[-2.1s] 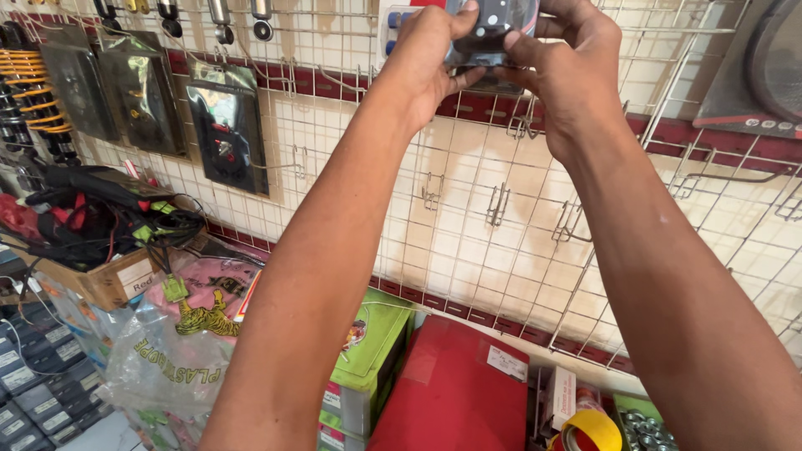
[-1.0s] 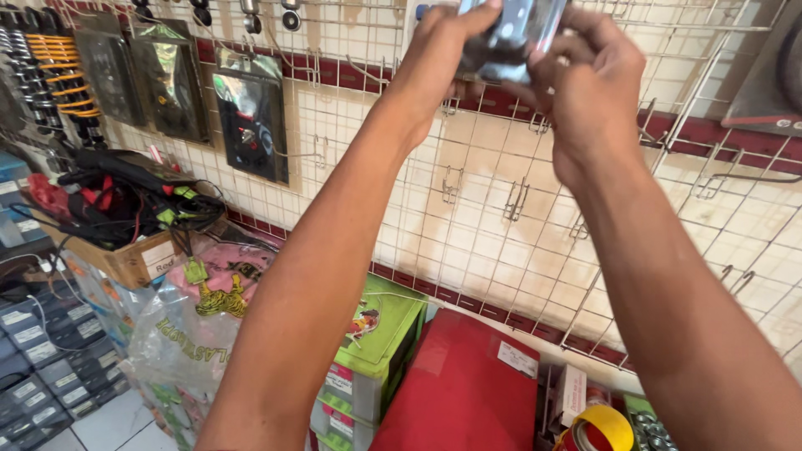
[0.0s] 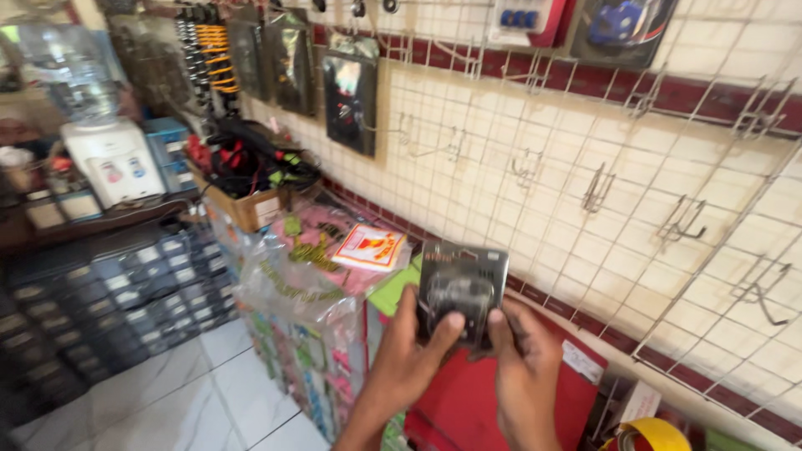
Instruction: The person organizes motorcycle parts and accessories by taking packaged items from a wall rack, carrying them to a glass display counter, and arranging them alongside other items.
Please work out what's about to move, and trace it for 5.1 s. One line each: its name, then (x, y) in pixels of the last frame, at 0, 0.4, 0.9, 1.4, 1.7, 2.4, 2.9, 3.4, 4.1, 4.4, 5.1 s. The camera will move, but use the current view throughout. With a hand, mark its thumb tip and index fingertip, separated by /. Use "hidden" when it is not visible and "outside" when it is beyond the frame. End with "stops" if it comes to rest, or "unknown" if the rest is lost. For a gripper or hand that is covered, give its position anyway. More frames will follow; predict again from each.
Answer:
gray blister pack with black part: (460, 297) (470, 408) outside outside outside hidden hidden hidden hidden hidden hidden
left hand: (457, 318)/(441, 294) (479, 430)/(453, 406) outside outside unknown
right hand: (495, 316)/(483, 301) (509, 407)/(492, 405) outside outside outside unknown

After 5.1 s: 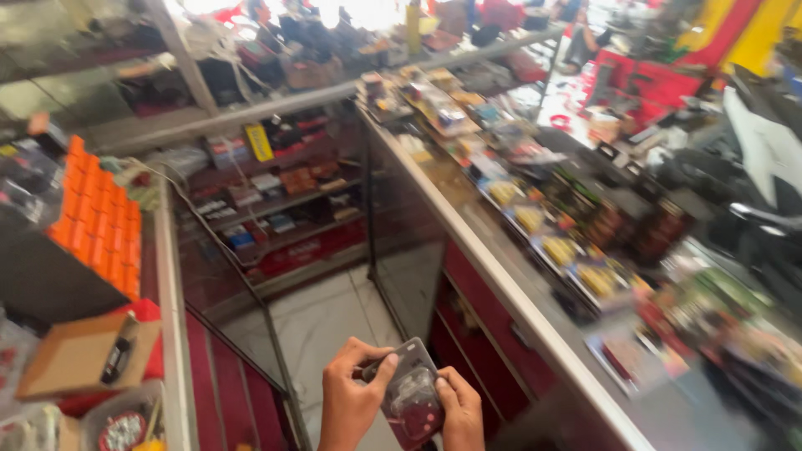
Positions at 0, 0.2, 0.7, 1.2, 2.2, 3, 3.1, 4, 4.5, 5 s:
gray blister pack with black part: (411, 395) (406, 328) (385, 248) (335, 189) (342, 126) (399, 115) (402, 116) (406, 127) (402, 118) (394, 98)
left hand: (392, 358)/(388, 355) (388, 290)/(385, 290) (370, 214)/(369, 217) (324, 157)/(325, 158) (328, 122)/(333, 120) (384, 95)/(388, 90) (387, 94)/(391, 88) (370, 91)/(376, 82) stops
right hand: (440, 383)/(431, 390) (432, 325)/(420, 328) (407, 253)/(397, 258) (356, 194)/(350, 193) (357, 130)/(355, 127) (411, 134)/(412, 132) (414, 138)/(414, 138) (411, 127)/(420, 130) (406, 119)/(415, 121) (381, 107)/(401, 91)

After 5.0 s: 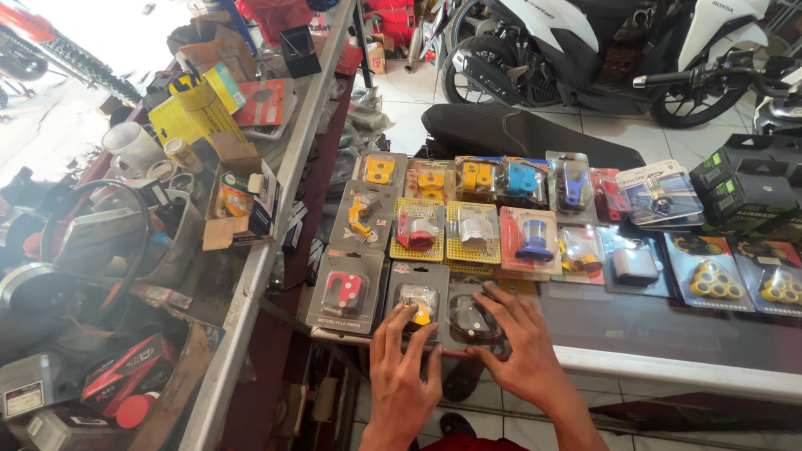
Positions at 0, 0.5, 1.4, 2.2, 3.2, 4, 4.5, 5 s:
left hand: (437, 350)/(433, 327) (441, 352)/(434, 329) (436, 362)/(432, 344) (478, 371)/(482, 361) outside outside outside outside
right hand: (470, 350)/(478, 296) (475, 343)/(482, 292) (467, 342)/(488, 288) (498, 353)/(519, 304) outside outside outside outside

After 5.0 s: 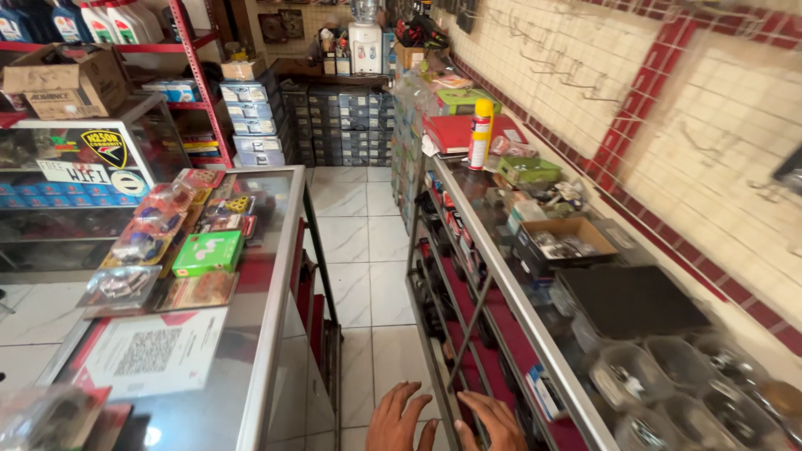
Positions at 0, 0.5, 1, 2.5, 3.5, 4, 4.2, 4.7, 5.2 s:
left hand: (431, 418)/(428, 399) (426, 307)/(421, 298) (437, 263)/(434, 253) (406, 133)/(408, 120) (442, 114)/(447, 105) (448, 93)/(453, 86) (450, 74)/(454, 68) outside outside
right hand: (462, 417)/(462, 392) (447, 309)/(446, 293) (452, 265)/(452, 252) (416, 131)/(420, 119) (449, 158)/(457, 150) (463, 131)/(473, 124) (463, 87)/(471, 78) outside outside

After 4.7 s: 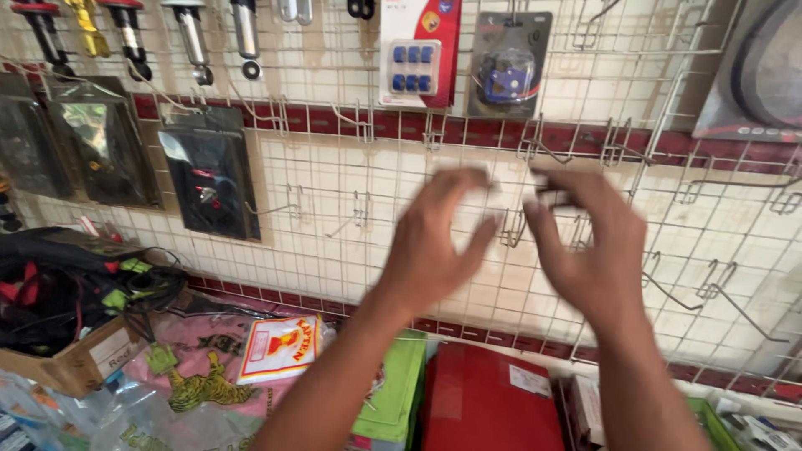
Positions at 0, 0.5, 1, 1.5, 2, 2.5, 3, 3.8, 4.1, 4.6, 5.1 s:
gray blister pack with blue part: (509, 69) (508, 75) (509, 64) (507, 58) (506, 49) (488, 65) (394, 269) outside outside outside hidden
left hand: (499, 218)/(491, 186) (540, 76)/(474, 78) (534, 58)/(482, 51) (492, 96)/(474, 47) (492, 82)/(469, 26) (472, 92)/(473, 70) (384, 301)/(335, 248) outside outside outside unknown
right hand: (530, 202)/(540, 170) (509, 122)/(538, 68) (529, 88)/(540, 63) (534, 86)/(541, 53) (535, 77)/(546, 38) (522, 79)/(546, 41) (406, 303)/(433, 266) outside outside outside unknown

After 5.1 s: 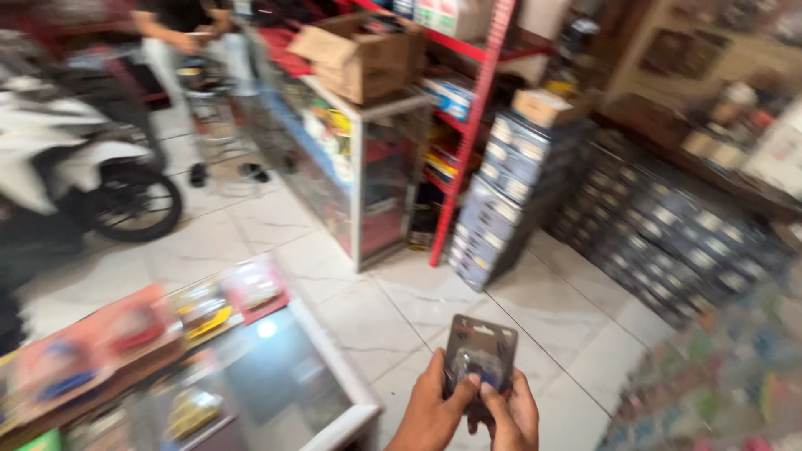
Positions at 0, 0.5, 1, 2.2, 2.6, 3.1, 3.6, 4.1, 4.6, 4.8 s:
gray blister pack with blue part: (479, 363) outside outside hidden hidden hidden hidden hidden hidden hidden
left hand: (475, 375)/(466, 363) outside outside unknown
right hand: (487, 387)/(488, 364) outside/(340, 413) outside unknown

